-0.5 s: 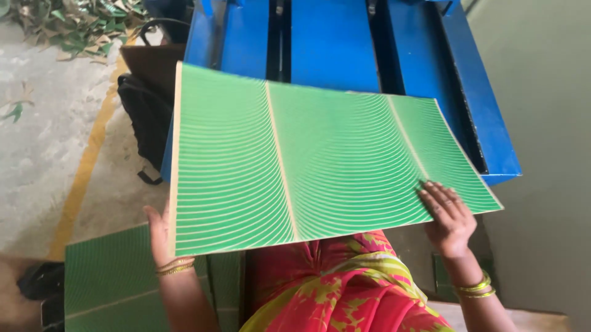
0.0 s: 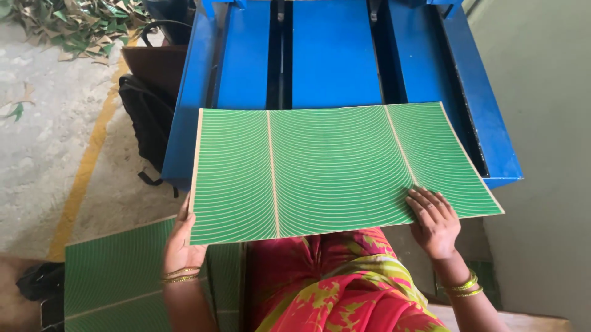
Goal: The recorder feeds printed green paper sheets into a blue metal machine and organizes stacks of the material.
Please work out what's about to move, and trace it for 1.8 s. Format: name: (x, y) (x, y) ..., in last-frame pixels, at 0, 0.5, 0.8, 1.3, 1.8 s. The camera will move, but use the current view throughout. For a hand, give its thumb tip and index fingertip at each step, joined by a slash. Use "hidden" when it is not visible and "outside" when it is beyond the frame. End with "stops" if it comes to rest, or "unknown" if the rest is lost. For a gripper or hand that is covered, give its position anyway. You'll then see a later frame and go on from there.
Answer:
green leaf-printed paper sheet: (337, 171) (344, 172) (354, 155) (353, 55) (341, 88)
left hand: (191, 215)/(195, 190) (202, 213)/(207, 187) (196, 205)/(194, 177) (212, 81)/(205, 66) (233, 121)/(243, 110)
right hand: (415, 212)/(408, 196) (430, 210)/(424, 192) (445, 192)/(440, 180) (456, 97)/(445, 77) (437, 136)/(419, 113)

